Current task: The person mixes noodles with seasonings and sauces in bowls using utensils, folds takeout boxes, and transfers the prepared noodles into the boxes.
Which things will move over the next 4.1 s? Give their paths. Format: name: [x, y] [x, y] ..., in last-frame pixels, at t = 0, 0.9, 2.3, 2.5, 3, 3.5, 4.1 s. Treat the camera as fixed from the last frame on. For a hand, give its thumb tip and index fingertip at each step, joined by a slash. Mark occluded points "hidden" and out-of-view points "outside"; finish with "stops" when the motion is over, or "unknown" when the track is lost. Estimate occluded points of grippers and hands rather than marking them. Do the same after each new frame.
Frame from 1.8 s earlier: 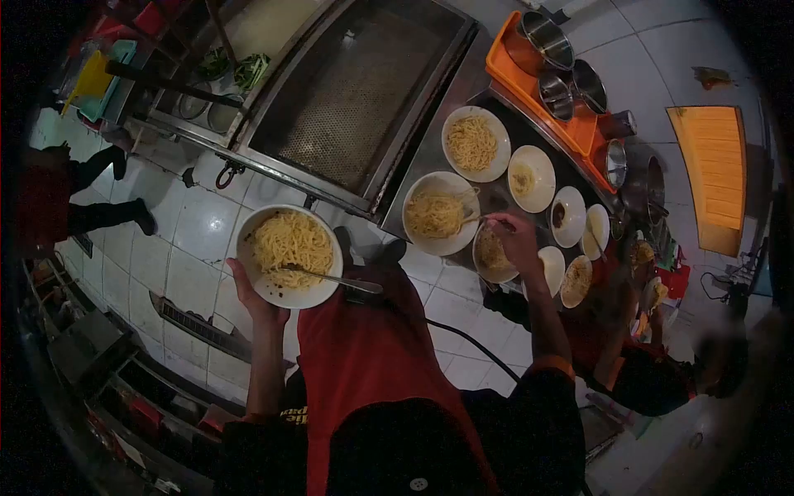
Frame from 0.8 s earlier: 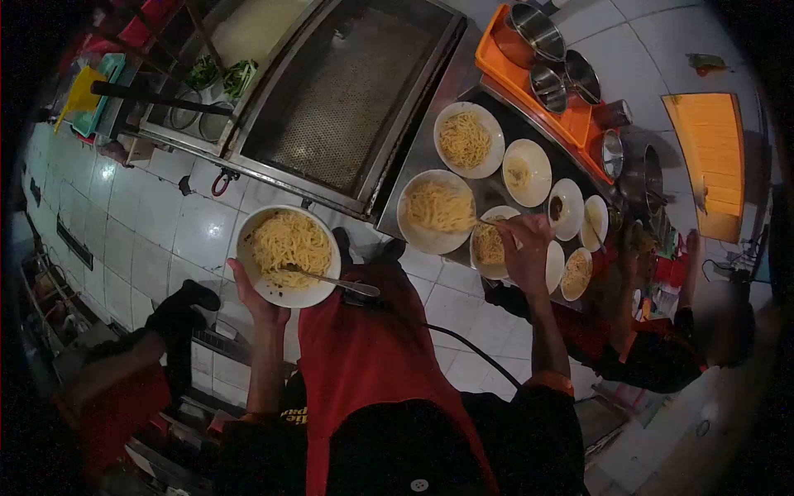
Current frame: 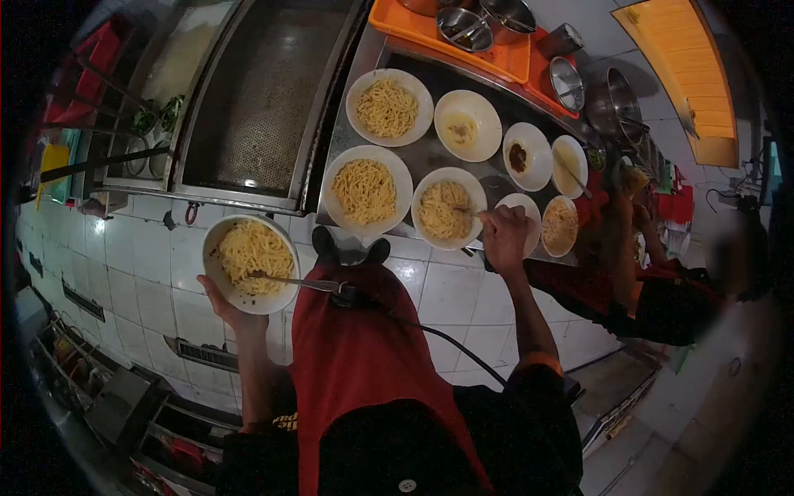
white bowl of noodles: [251, 264] [259, 262] [258, 270] [258, 271] [250, 294] [167, 346] [62, 306]
metal fork: [298, 281] [305, 282] [302, 290] [304, 289] [288, 307] [194, 344] [70, 300]
metal fork: [466, 211] [480, 210] [493, 204] [479, 217] [577, 179] hidden hidden
left hand: [199, 281]/[223, 251] [203, 276]/[228, 248] [206, 287]/[228, 257] [207, 291]/[227, 259] [210, 324]/[225, 283] [147, 374]/[150, 341] [55, 328]/[57, 307]
right hand: [493, 225]/[496, 217] [496, 224]/[495, 217] [520, 227]/[521, 219] [493, 228]/[491, 223] [571, 207]/[570, 202] [551, 152]/[553, 148] [65, 196]/[64, 188]

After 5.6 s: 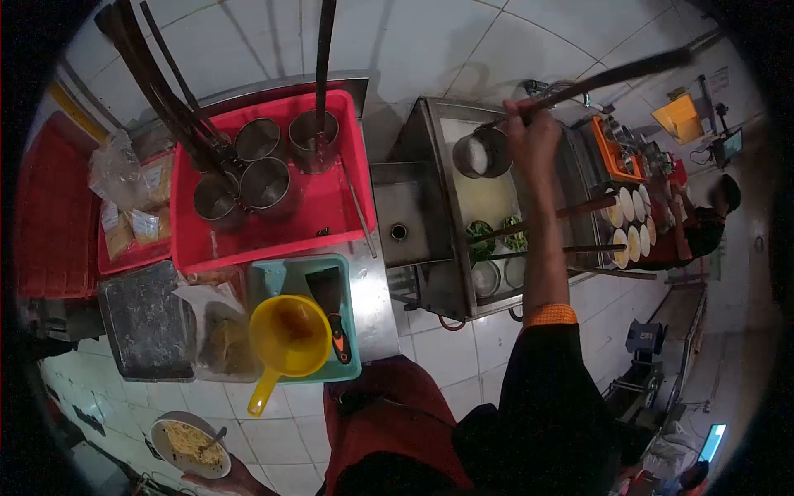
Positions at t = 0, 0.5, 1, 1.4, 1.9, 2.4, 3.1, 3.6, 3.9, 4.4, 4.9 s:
white bowl of noodles: [191, 445] [207, 472] [200, 461] [181, 445] [182, 445] [211, 455] [500, 384] [603, 365] [629, 331] [645, 277] [652, 242]
metal fork: [212, 440] [232, 462] [229, 455] [204, 443] [203, 441] [241, 452] [515, 395] [605, 373] [638, 323] [657, 278] [661, 226]
long-handled noodle strainer basket: [481, 154] [459, 179] stops
portion of raw noodles: hidden hidden [244, 349] [216, 308] [347, 220] [466, 181] [466, 181] [466, 181] hidden hidden hidden
white paper cover sheet: [211, 301] [211, 301] [204, 304] [192, 325] [211, 316] [211, 316] [211, 316] hidden hidden hidden hidden
left hand: [186, 475]/[176, 458] outside/[191, 476] [189, 490]/[184, 467] [170, 478]/[168, 455] [173, 477]/[170, 444] [199, 488]/[193, 453] [480, 397]/[486, 372] [607, 355]/[600, 351] [631, 316]/[626, 316] [647, 268]/[638, 266] [654, 228]/[645, 227]
right hand: [509, 104]/[517, 109] [415, 166]/[427, 171] [232, 332]/[226, 326] [203, 331]/[205, 320] [366, 213]/[365, 209] [456, 200]/[457, 198] [541, 425]/[559, 405] [622, 388]/[622, 384] [650, 334]/[652, 327] [670, 285]/[670, 280] [676, 236]/[675, 233]

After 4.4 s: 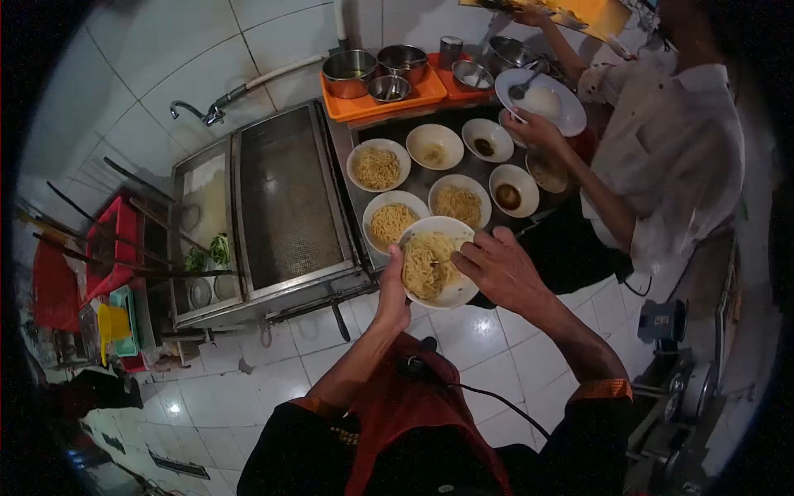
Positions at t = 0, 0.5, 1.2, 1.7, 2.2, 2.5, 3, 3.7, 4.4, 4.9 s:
white bowl of noodles: [438, 262] [418, 188] [344, 160] [352, 204] [423, 163] stops
metal fork: [447, 259] [392, 148] [375, 131] [377, 175] [449, 147] [449, 147] stops
metal measuring spoon: hidden hidden [410, 59] [412, 62] [412, 62] [412, 62] [413, 63] [428, 64] hidden hidden
left hand: [390, 247]/[410, 245] [370, 162]/[396, 168] [297, 161]/[327, 156] [308, 204]/[326, 205] [400, 156]/[391, 167] [409, 161]/[394, 165] [387, 52]/[379, 49] [401, 53]/[396, 48] [396, 63]/[410, 48] [401, 58]/[408, 47]
right hand: [476, 269]/[470, 257] [423, 148]/[418, 142] [419, 49]/[423, 52] [410, 131]/[403, 133] [447, 152]/[442, 151] [455, 153]/[448, 149] [416, 58]/[418, 65] [427, 63]/[434, 53] [411, 74]/[407, 72] [429, 57]/[430, 58]

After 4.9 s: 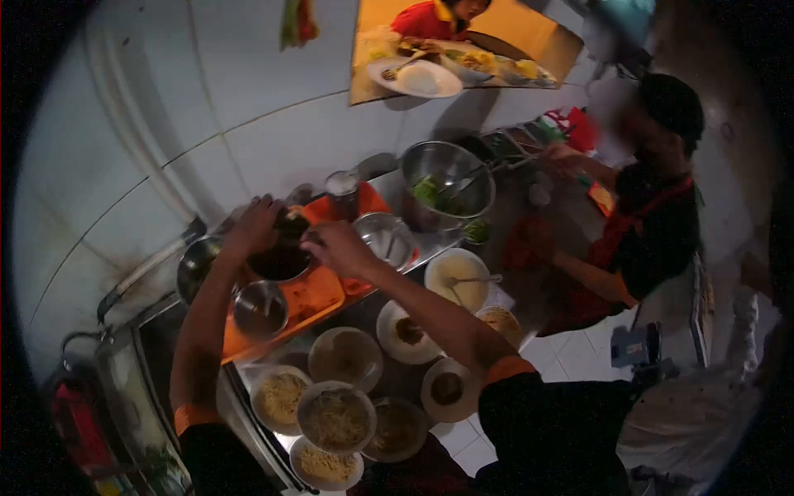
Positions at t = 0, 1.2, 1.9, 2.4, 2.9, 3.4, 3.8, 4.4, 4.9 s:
metal measuring spoon: hidden [307, 278] [337, 425] [336, 462] hidden hidden hidden hidden hidden
metal sauce ladle: [288, 227] [271, 243] [255, 302] [255, 302] hidden hidden hidden hidden hidden
left hand: [274, 232]/[281, 207] [267, 216]/[264, 209] [249, 274]/[244, 245] [207, 460]/[188, 449] outside outside outside outside [440, 454]/[440, 451]
right hand: [306, 247]/[309, 241] [326, 253]/[325, 256] [361, 406]/[360, 401] [365, 448]/[358, 444] [288, 238]/[291, 236] [478, 488]/[464, 454] [497, 428]/[502, 410] [523, 394]/[538, 377] [492, 349]/[498, 342]

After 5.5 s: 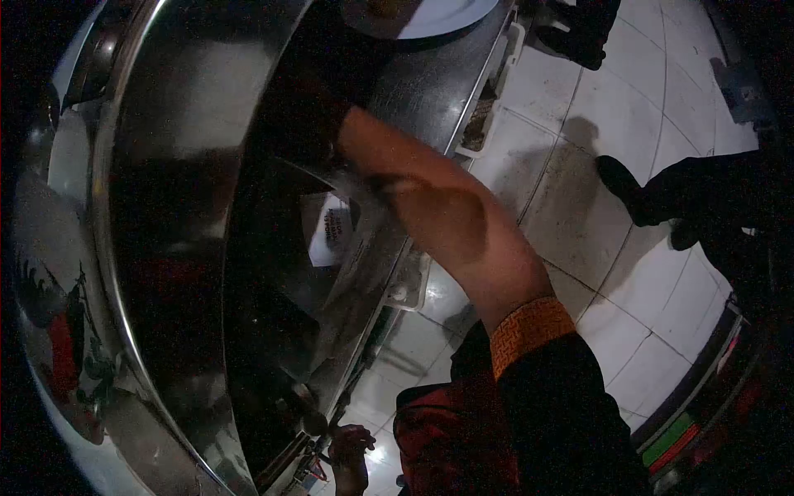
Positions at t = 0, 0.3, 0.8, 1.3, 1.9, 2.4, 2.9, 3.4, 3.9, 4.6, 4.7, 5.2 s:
plastic tub of chili oil: hidden hidden hidden [398, 131] hidden hidden [110, 472] [107, 468] [109, 468] [124, 461] [123, 461] [106, 474]
metal spoon: hidden hidden hidden hidden hidden hidden [114, 480] [117, 476] [118, 478] [136, 473] [133, 471] hidden
left hand: [354, 437]/[358, 427] [350, 441]/[359, 438] [342, 464]/[343, 455] outside unknown
right hand: [278, 85]/[285, 75] [312, 65]/[309, 30] [321, 107]/[328, 84] [428, 106]/[440, 64] unknown

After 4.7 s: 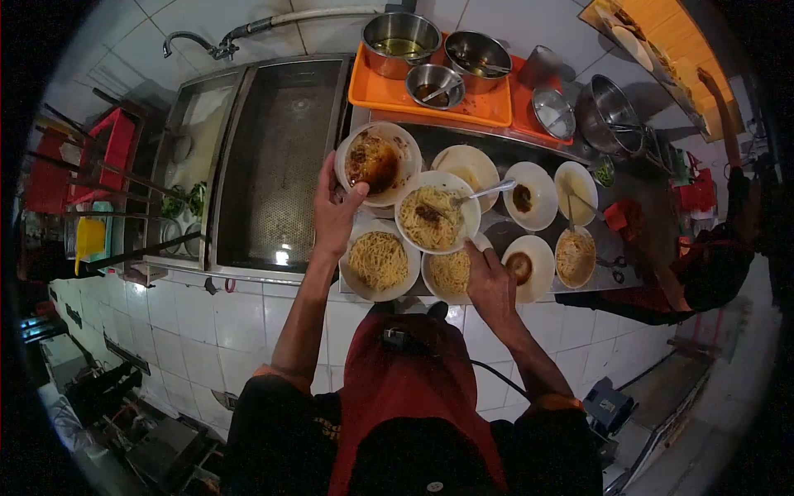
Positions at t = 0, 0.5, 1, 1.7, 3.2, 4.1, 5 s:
white bowl of noodles: [437, 212] [437, 212] [437, 212] hidden [449, 223] [594, 287] [594, 266]
metal fork: [483, 192] [483, 192] [483, 192] hidden [496, 201] [614, 286] [606, 261]
plastic tub of chili oil: [377, 162] [438, 185] [570, 341] [543, 262] hidden hidden hidden
metal spoon: [452, 227] [482, 214] [573, 358] [539, 264] hidden hidden hidden
left hand: [368, 185]/[336, 154] [424, 202]/[401, 170] [561, 345]/[552, 327] [545, 266]/[532, 262] [410, 217]/[408, 209] [584, 273]/[574, 268] [576, 250]/[567, 240]
right hand: [476, 268]/[469, 240] [513, 246]/[506, 232] [636, 350]/[614, 343] [592, 360]/[578, 360] [549, 232]/[542, 205] [626, 294]/[626, 289] [626, 223]/[640, 215]

